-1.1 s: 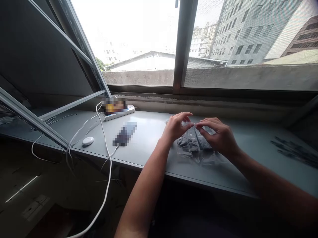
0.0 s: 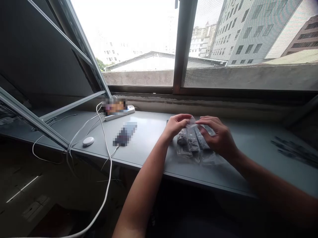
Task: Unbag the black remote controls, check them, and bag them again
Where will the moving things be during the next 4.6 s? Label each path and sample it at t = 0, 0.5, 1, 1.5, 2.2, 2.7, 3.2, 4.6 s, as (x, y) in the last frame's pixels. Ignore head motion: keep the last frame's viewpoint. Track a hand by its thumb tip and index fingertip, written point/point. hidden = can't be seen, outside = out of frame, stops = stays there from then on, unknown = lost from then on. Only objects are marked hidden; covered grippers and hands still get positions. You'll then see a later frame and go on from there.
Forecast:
clear plastic bag: (192, 122) (189, 119) (189, 120) (191, 121) (192, 120) (189, 120) (179, 116) (179, 119)
left hand: (193, 120)/(192, 117) (190, 115)/(185, 116) (191, 115)/(187, 117) (194, 116)/(191, 119) (195, 118)/(192, 118) (186, 113)/(189, 115) (175, 109)/(177, 109) (163, 109)/(158, 105)
right hand: (199, 127)/(194, 125) (195, 131)/(188, 125) (194, 133)/(187, 123) (192, 134)/(187, 123) (193, 131)/(189, 123) (193, 132)/(189, 122) (191, 135)/(187, 128) (191, 137)/(185, 130)

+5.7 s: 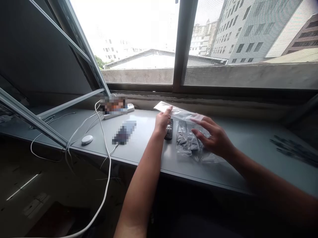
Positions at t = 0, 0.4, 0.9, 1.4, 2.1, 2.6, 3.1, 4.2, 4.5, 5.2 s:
clear plastic bag: (177, 112) (174, 113) (172, 112) (168, 111) (168, 111) (168, 112) (168, 113) (164, 112) (163, 113) (170, 115)
black remote control: (169, 130) (169, 130) (169, 130) (169, 130) (170, 128) (170, 130) (172, 139) (183, 130) (194, 118) (203, 119)
left hand: (173, 105)/(170, 110) (171, 106)/(172, 108) (171, 104)/(174, 105) (163, 105)/(166, 104) (164, 106)/(165, 105) (165, 105)/(165, 105) (165, 106)/(165, 106) (159, 106)/(160, 107) (160, 107)/(161, 107) (167, 108)/(169, 109)
right hand: (193, 130)/(188, 120) (192, 132)/(187, 126) (191, 135)/(186, 127) (183, 144)/(176, 139) (171, 160)/(165, 141) (171, 158)/(165, 141) (170, 157)/(165, 147) (190, 126)/(186, 126) (200, 122)/(199, 118) (203, 117)/(193, 117)

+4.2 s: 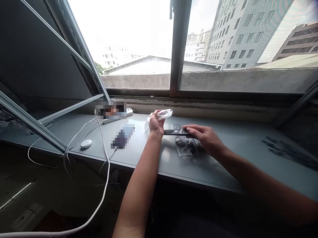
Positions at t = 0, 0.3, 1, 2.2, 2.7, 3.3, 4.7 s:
clear plastic bag: (161, 116) (161, 116) (167, 119) stops
black remote control: (178, 132) (189, 121) (196, 122) (199, 130) (195, 128) (200, 127) (193, 124)
left hand: (157, 110)/(158, 111) (157, 111)/(158, 111) (164, 112)/(166, 112) stops
right hand: (186, 128)/(182, 129) (195, 125)/(195, 121) (198, 120)/(188, 121) (197, 124)/(187, 121) (197, 124)/(187, 123) (200, 123)/(190, 119) (189, 128)/(188, 122)

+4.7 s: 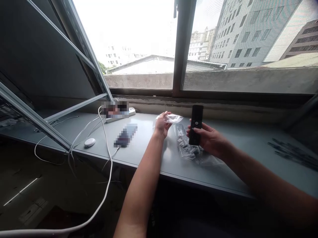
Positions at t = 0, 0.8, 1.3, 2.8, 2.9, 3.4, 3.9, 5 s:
clear plastic bag: (170, 119) (170, 119) (164, 115) (167, 111) (168, 112) (175, 112) (180, 110) (186, 105)
black remote control: (196, 125) (195, 126) (193, 128) (184, 129) (182, 127) (180, 120) (182, 116) (184, 108)
left hand: (167, 112)/(169, 113) (167, 112)/(169, 113) (162, 109)/(161, 109) (179, 110)/(178, 111) (180, 111)/(180, 113) (190, 119)/(188, 120) (196, 129)/(196, 127) (180, 124)/(182, 122)
right hand: (192, 128)/(192, 123) (190, 132)/(189, 127) (193, 127)/(189, 127) (186, 134)/(188, 141) (186, 134)/(187, 139) (185, 135)/(184, 127) (187, 133)/(187, 121) (192, 126)/(192, 122)

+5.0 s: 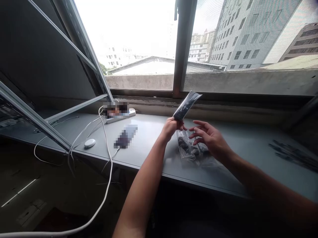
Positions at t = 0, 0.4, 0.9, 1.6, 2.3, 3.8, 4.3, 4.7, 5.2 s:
clear plastic bag: (186, 106) (200, 108) (211, 123) (205, 124) (180, 121) (185, 113) (182, 120) (183, 124) (185, 122)
black remote control: (185, 109) (198, 109) (210, 123) (203, 126) (182, 123) (185, 112) (183, 120) (183, 123) (186, 122)
left hand: (180, 125)/(182, 123) (182, 127)/(182, 130) (187, 131)/(188, 136) (186, 118)/(191, 119) (177, 109)/(182, 114) (188, 116)/(188, 114) (183, 112)/(187, 116) (185, 116)/(188, 113) (187, 116)/(187, 120)
right hand: (193, 128)/(193, 123) (194, 127)/(192, 121) (191, 128)/(189, 122) (197, 125)/(191, 127) (188, 133)/(187, 143) (189, 130)/(187, 132) (194, 126)/(189, 128) (191, 128)/(188, 129) (195, 127)/(198, 128)

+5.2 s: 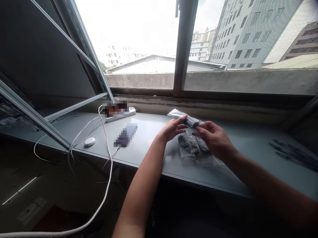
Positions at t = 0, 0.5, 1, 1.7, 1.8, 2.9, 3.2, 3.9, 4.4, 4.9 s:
clear plastic bag: (185, 120) (179, 128) (175, 141) (176, 142) stops
black remote control: (186, 121) (179, 128) (174, 139) (177, 139) (177, 141) hidden hidden hidden (177, 141) (177, 141)
black remote in clear bag: hidden hidden (207, 132) (207, 132) (207, 132) (207, 132) (207, 132) (207, 132) (207, 132) (216, 141)
left hand: (188, 115)/(188, 119) (177, 110)/(177, 113) (175, 124)/(166, 113) (182, 126)/(181, 126) (184, 128)/(182, 127) (187, 128)/(186, 125) (186, 127)/(186, 124) (184, 127)/(183, 124) (183, 124)/(183, 123) (182, 122)/(183, 123)
right hand: (195, 126)/(199, 127) (191, 138)/(193, 140) (179, 155)/(174, 157) (179, 159)/(174, 160) (182, 155)/(177, 155) (189, 152)/(181, 139) (188, 150)/(181, 137) (188, 152)/(180, 136) (203, 133)/(200, 124) (207, 132)/(210, 130)

